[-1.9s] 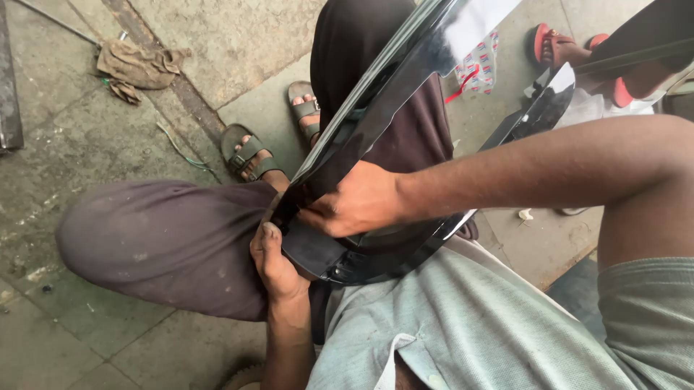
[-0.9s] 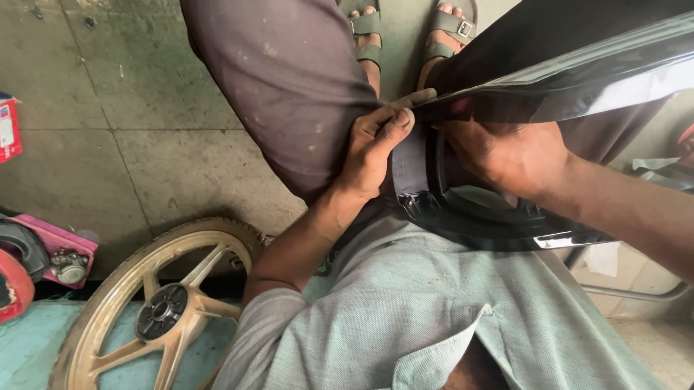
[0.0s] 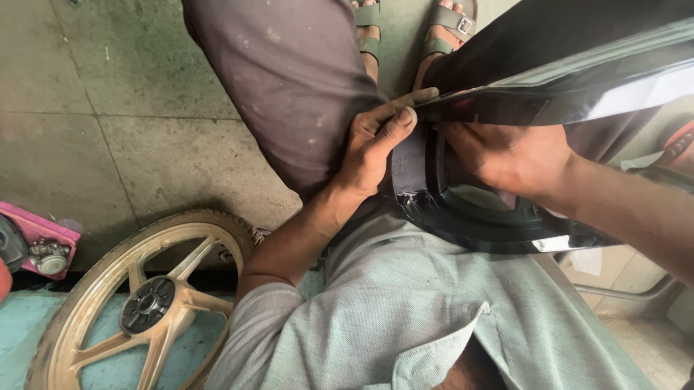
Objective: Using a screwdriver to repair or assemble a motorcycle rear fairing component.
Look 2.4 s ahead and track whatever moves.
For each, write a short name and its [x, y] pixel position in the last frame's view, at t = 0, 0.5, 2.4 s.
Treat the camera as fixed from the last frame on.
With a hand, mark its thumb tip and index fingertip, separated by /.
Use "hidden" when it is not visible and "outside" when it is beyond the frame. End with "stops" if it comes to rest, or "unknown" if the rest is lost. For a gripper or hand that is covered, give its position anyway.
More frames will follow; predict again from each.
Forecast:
black motorcycle rear fairing: [434, 190] [436, 176] [410, 217]
left hand: [411, 115]/[430, 94] [395, 102]/[423, 87] [388, 156]/[408, 131]
right hand: [467, 136]/[442, 120] [609, 238]/[617, 207] [611, 208]/[621, 183]

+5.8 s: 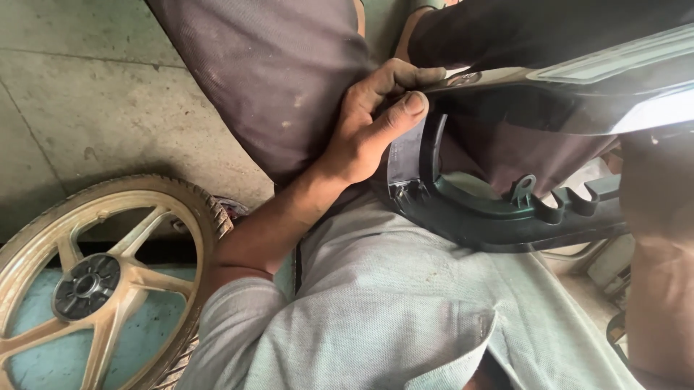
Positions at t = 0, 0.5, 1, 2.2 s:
left hand: [421, 101]/[436, 89] [415, 102]/[430, 89] [419, 96]/[432, 88] [404, 106]/[415, 69]

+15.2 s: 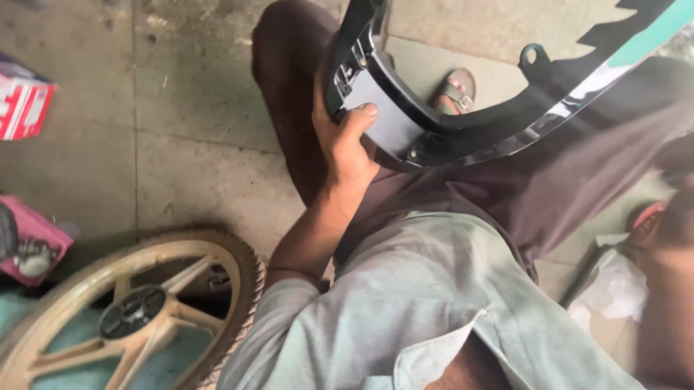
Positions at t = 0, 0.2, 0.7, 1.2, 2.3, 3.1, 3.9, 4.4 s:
black motorcycle rear fairing: [423, 130] [415, 123] [412, 114] [425, 114] [484, 4] [392, 155] [391, 169] [412, 184]
teal-handled screwdriver: hidden [575, 161] [511, 109] [519, 135] [575, 13] [497, 187] [476, 223] [498, 284]
left hand: [371, 112]/[354, 50] [365, 110]/[334, 57] [359, 110]/[331, 62] [374, 96]/[352, 55] [434, 57]/outside [362, 109]/[341, 79] [377, 143]/[365, 104] [361, 162]/[364, 102]

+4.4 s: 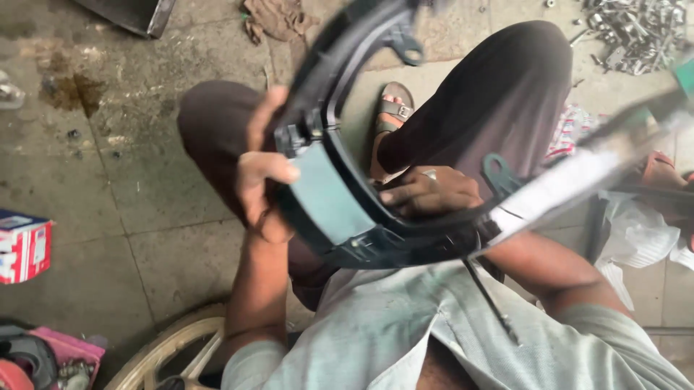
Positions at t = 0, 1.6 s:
teal-handled screwdriver: [475, 276] [498, 202]
left hand: [304, 217]/[294, 171] [341, 186]/[362, 127]
right hand: [405, 223]/[406, 210] [520, 214]/[510, 186]

